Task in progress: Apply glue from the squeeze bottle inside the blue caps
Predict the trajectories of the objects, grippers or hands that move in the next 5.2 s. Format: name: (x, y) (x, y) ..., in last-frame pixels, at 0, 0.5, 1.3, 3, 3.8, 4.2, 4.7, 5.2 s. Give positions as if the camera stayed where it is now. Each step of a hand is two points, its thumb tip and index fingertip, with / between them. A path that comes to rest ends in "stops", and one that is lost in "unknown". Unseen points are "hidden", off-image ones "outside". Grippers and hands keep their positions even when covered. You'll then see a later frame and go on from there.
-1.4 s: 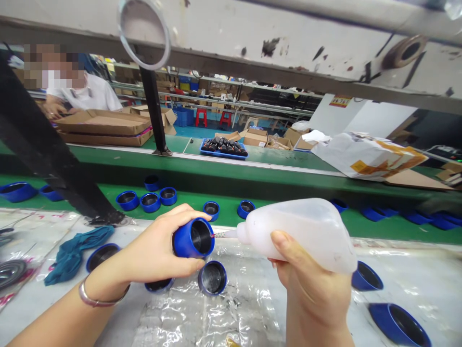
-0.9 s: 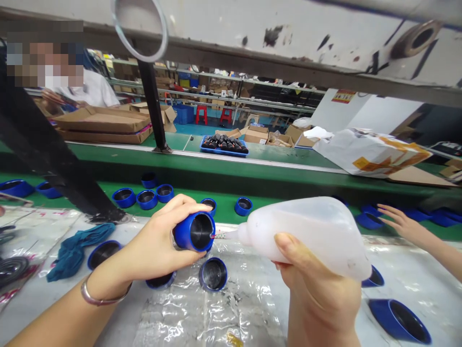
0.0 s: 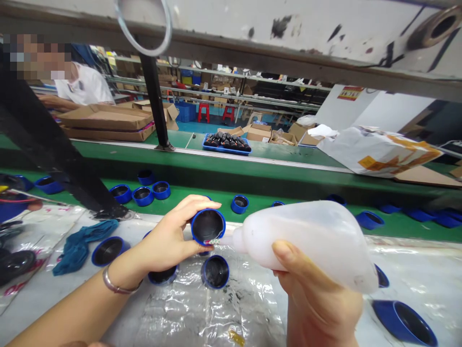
white squeeze glue bottle: (309, 242) (303, 238) (308, 232) hidden hidden hidden hidden hidden
blue cap with black interior: (208, 227) (217, 241) (219, 243) hidden (116, 176) stops
left hand: (216, 244)/(220, 209) (226, 266)/(233, 223) (230, 278)/(229, 226) unknown
right hand: (269, 240)/(284, 244) (269, 232)/(277, 240) (275, 225)/(283, 248) (279, 218)/(260, 201) (291, 236)/(282, 235) (258, 241)/(259, 241) (258, 241)/(257, 240) (255, 237)/(252, 239)

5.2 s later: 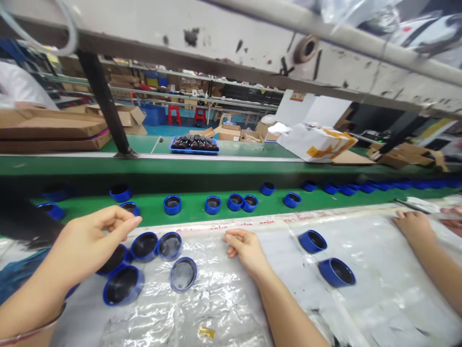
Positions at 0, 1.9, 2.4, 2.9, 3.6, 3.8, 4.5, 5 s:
white squeeze glue bottle: hidden hidden hidden (177, 287) (368, 210) (359, 209) (382, 214) (274, 194)
blue cap with black interior: (268, 189) (268, 189) (268, 189) (268, 189) (268, 189) (268, 189) (222, 182) (173, 234)
blue cap with black interior: (235, 201) (215, 241) (214, 248) stops
right hand: (224, 231)/(223, 233) (226, 229)/(226, 228) (210, 253)/(216, 232) outside/(201, 251) (426, 221)/(384, 203) (420, 211)/(378, 203) (434, 212)/(373, 198) (287, 188)/(274, 179)

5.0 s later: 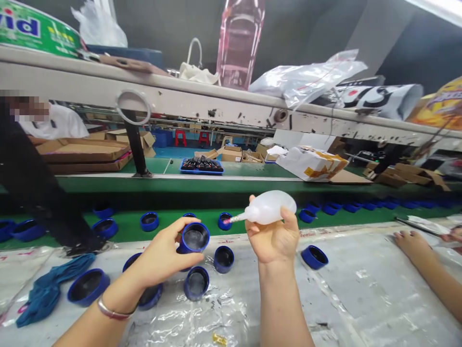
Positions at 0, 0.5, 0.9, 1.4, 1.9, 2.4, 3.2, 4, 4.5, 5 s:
white squeeze glue bottle: (270, 207) (254, 203) (259, 207) (263, 209) (243, 217) (240, 219) (242, 217) (247, 218) stops
blue cap with black interior: (194, 238) (188, 238) (185, 236) (188, 236) (187, 240) (188, 241) (185, 241) (183, 239) (184, 237) (186, 235)
left hand: (202, 252)/(201, 225) (196, 249)/(196, 224) (194, 247)/(192, 222) (196, 248)/(194, 223) (198, 253)/(197, 234) (198, 255)/(198, 239) (196, 255)/(196, 235) (193, 256)/(192, 228) (192, 253)/(193, 223) (194, 251)/(194, 220)
right hand: (278, 202)/(270, 196) (262, 198)/(253, 194) (247, 206)/(251, 206) (249, 208)/(253, 207) (229, 217)/(236, 216) (223, 221)/(231, 218) (226, 219)/(233, 218) (229, 221)/(237, 218) (232, 224)/(238, 219) (231, 225)/(236, 220)

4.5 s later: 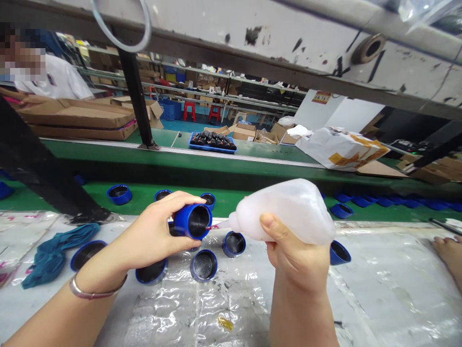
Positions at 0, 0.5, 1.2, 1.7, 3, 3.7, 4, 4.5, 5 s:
white squeeze glue bottle: (284, 212) (285, 215) (281, 215) (278, 216) (283, 207) (365, 209) (380, 211) (405, 216) (370, 210)
blue cap with black interior: (193, 221) (197, 219) (202, 222) (204, 224) (212, 232) (202, 208) (213, 189) (201, 191) (201, 191)
left hand: (202, 240)/(205, 206) (205, 238)/(206, 202) (207, 242)/(211, 203) (208, 246)/(215, 205) (219, 261)/(215, 217) (210, 219)/(201, 200) (212, 192)/(207, 184) (238, 209)/(237, 194) (179, 241)/(190, 210)
right hand: (259, 215)/(266, 209) (259, 216)/(265, 210) (258, 216)/(262, 208) (255, 215)/(255, 210) (260, 207)/(265, 219) (363, 196)/(342, 195) unknown

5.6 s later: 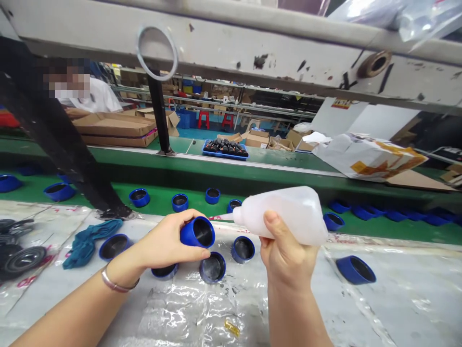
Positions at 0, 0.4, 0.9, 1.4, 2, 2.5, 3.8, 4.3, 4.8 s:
white squeeze glue bottle: (283, 214) (274, 217) (279, 220) (283, 221) (288, 223) (284, 224) (273, 221) (278, 220) (301, 218)
blue cap with black interior: (198, 233) (195, 236) (192, 235) (192, 235) (191, 231) (193, 228) (209, 243) (208, 242) (204, 238)
left hand: (210, 254)/(208, 229) (208, 257)/(207, 237) (206, 256)/(206, 234) (205, 258)/(205, 230) (205, 256)/(201, 218) (206, 252)/(203, 213) (217, 270)/(222, 225) (219, 273)/(217, 228) (217, 270)/(210, 227)
right hand: (266, 211)/(270, 213) (258, 216)/(260, 220) (258, 218)/(263, 227) (258, 220)/(263, 225) (261, 218)/(274, 220) (259, 222)/(268, 219) (250, 217)/(257, 222) (254, 215)/(264, 229) (273, 210)/(285, 211)

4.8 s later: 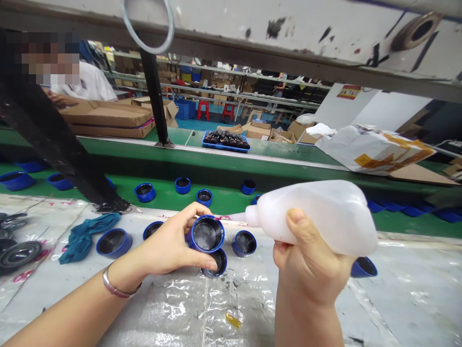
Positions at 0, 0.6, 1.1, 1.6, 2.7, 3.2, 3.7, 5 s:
white squeeze glue bottle: (315, 216) (299, 218) (302, 219) (310, 220) (407, 219) (374, 214) (347, 209) (293, 211)
blue cap with black interior: (206, 234) (204, 232) (198, 230) (194, 219) (210, 194) hidden hidden (192, 190)
blue cap with black interior: (248, 186) (248, 186) (248, 186) (248, 186) (248, 186) (235, 176) (201, 201) (203, 221)
left hand: (220, 268)/(212, 222) (219, 264)/(208, 221) (214, 252)/(206, 215) (207, 236)/(203, 204) (217, 189)/(213, 183) (242, 179)/(241, 175) (213, 224)/(214, 197) (215, 247)/(216, 218)
right hand: (283, 207)/(295, 208) (268, 213)/(277, 224) (275, 211)/(285, 217) (286, 214)/(294, 211) (399, 217)/(397, 237) unknown

